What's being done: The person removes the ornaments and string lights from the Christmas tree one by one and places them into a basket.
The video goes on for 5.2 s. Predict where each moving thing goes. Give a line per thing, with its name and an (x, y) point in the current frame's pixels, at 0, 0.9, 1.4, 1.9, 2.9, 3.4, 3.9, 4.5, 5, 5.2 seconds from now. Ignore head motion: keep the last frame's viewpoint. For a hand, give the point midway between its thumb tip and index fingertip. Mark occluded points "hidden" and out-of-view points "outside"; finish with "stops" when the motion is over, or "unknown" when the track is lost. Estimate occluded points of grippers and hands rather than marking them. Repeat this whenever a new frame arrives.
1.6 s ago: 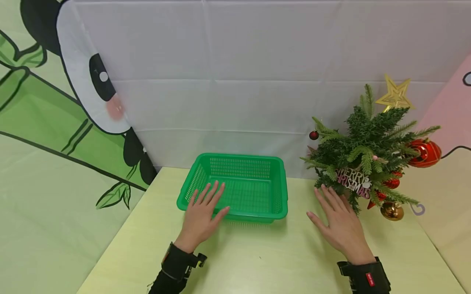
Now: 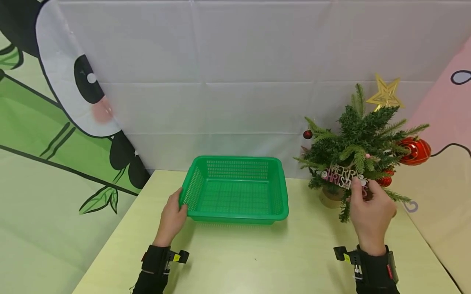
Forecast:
Merry Christmas sign ornament: (344, 177) (351, 181) (352, 182) (351, 180) (350, 177) (348, 177) (347, 177) (344, 180) (323, 195) (314, 192)
right hand: (348, 186) (359, 173) (368, 160) (362, 153) (359, 152) (350, 153) (351, 157) (342, 161) (333, 166) (313, 171)

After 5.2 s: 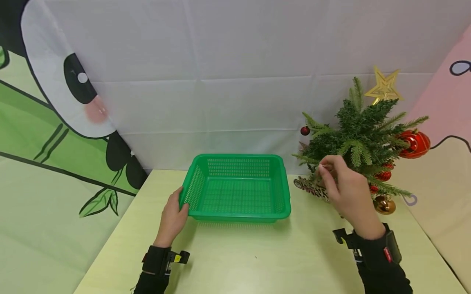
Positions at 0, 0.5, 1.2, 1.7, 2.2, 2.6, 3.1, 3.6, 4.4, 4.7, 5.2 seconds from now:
Merry Christmas sign ornament: (313, 189) (266, 194) (259, 203) (260, 202) stops
gold ball ornament: (384, 204) (384, 204) (384, 204) (384, 204) (384, 204) (384, 204) (384, 204) (384, 204) (385, 206) (396, 208) (397, 213)
right hand: (312, 168) (265, 174) (256, 192) (261, 191) (260, 192) (276, 190) (298, 185) (411, 182) (380, 195) (389, 196) (388, 196)

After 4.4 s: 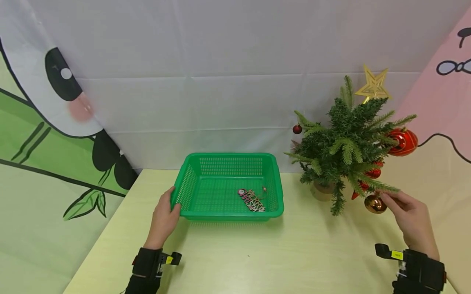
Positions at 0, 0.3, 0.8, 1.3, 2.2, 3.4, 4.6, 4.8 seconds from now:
gold ball ornament: (375, 203) (386, 206) (388, 211) (398, 207) (395, 205) (383, 202) (386, 199) (384, 195)
green plastic basket: (229, 186) (228, 186) (229, 186) (229, 184) (229, 179) (229, 179) (229, 176) (229, 175)
left hand: (170, 193) (169, 193) (169, 192) (171, 190) (175, 183) (176, 183) (177, 178) (177, 177)
right hand: (370, 193) (379, 193) (378, 194) (390, 189) (396, 190) (387, 185) (409, 186) (409, 183)

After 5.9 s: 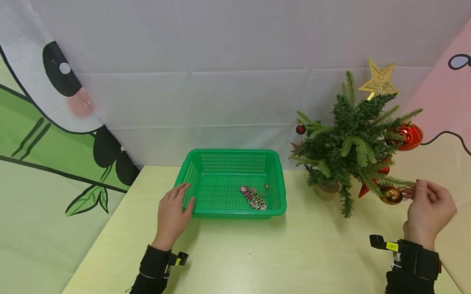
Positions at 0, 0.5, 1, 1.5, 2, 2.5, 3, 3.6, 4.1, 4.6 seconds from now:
gold ball ornament: (391, 194) (396, 199) (399, 195) (397, 207) (402, 210) (404, 206) (283, 192) (258, 197) (261, 203) (265, 195)
left hand: (186, 191) (207, 196) (207, 194) (208, 194) (208, 194) (208, 199) (207, 204) stops
right hand: (411, 179) (403, 179) (424, 178) (406, 180) (410, 181) (419, 173) (290, 181) (258, 194) (254, 205) (267, 190)

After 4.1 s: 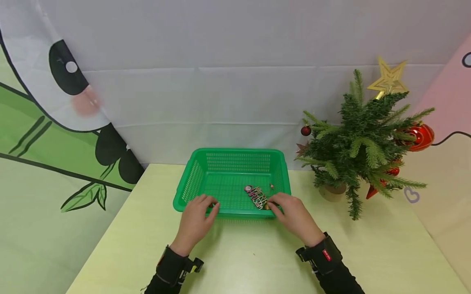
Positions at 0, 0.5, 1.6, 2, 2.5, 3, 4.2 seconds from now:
gold ball ornament: (268, 206) (273, 197) stops
small Christmas tree: (359, 145) (359, 145) (359, 146) (359, 148) (345, 150) (346, 150) (353, 156)
small dark red ball ornament: (306, 131) (306, 131) (306, 131) (306, 131) (306, 131) (306, 131) (281, 125)
left hand: (213, 206) (213, 206) (213, 205) (224, 189) (226, 185) (272, 144) (283, 125)
right hand: (260, 206) (272, 192) (325, 184) (327, 186) (315, 192) (323, 193) (330, 200)

